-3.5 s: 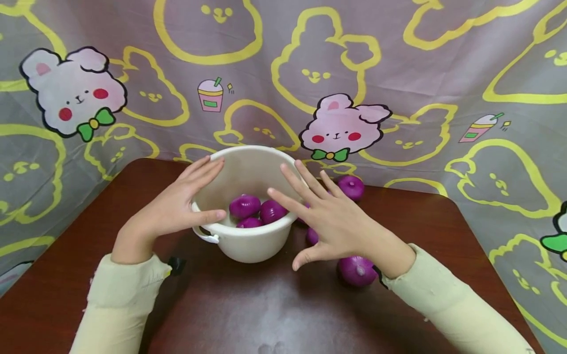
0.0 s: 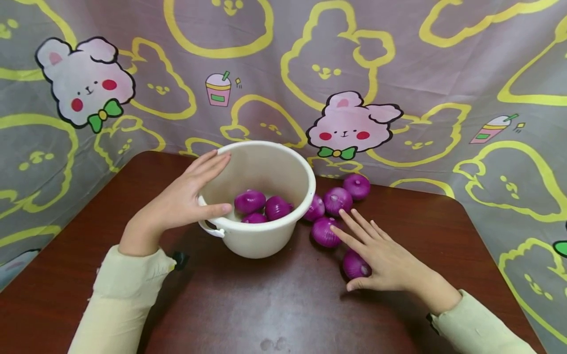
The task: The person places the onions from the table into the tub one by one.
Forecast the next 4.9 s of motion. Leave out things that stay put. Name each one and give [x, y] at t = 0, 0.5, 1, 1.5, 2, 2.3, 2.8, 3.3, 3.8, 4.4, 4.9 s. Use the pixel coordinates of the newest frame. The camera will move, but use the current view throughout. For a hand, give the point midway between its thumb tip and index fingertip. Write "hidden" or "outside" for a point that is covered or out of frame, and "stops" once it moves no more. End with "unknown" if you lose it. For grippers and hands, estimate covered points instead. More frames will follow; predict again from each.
purple onion: [357, 265] [357, 265] [357, 265] [357, 265] [360, 268] [361, 268] [361, 267] [362, 263] [363, 261] [363, 259] [363, 256]

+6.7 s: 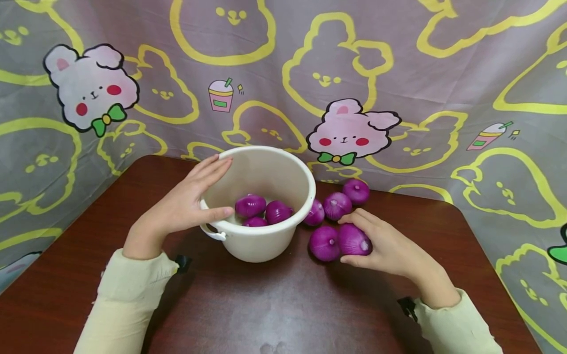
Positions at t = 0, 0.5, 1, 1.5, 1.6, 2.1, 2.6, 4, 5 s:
purple onion: [353, 241] [351, 234] [350, 228] [355, 219] [355, 218] [353, 208] [348, 200] [314, 193] [288, 192]
right hand: [340, 244] [336, 237] [335, 230] [340, 221] [340, 220] [338, 210] [333, 201] [299, 194] [272, 195]

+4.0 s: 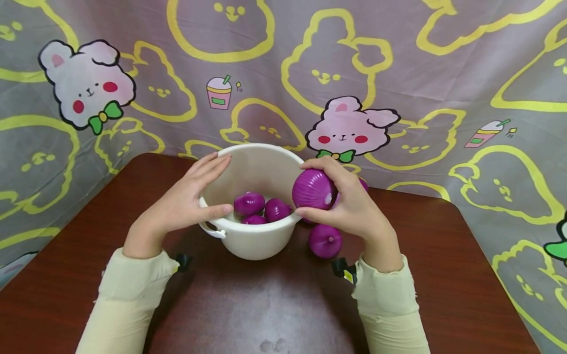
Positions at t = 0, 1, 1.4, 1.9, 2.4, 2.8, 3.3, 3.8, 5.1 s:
purple onion: [314, 191] [288, 191] [280, 191] [276, 192] [275, 194] [271, 215] stops
right hand: [299, 192] [272, 193] [262, 193] [260, 194] [260, 196] [267, 193] [282, 186] [296, 201] [316, 227]

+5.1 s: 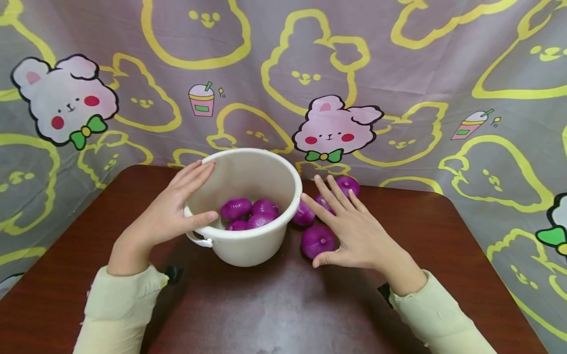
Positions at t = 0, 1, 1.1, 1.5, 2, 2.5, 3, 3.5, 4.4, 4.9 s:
purple onion: [318, 242] [318, 242] [318, 242] [318, 242] [318, 242] [318, 242] [314, 248] [316, 255] stops

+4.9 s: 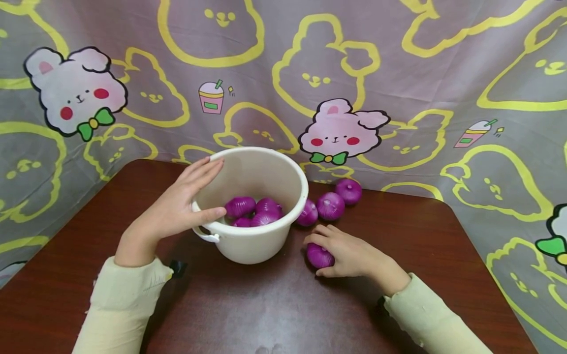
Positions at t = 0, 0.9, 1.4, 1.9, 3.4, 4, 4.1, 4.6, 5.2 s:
purple onion: [321, 254] [322, 248] [325, 243] [325, 240] [336, 212] [344, 203] [344, 201] [348, 193] [354, 189]
right hand: [310, 262] [312, 254] [313, 249] [313, 245] [323, 215] [329, 204] [330, 202] [334, 191] [341, 185]

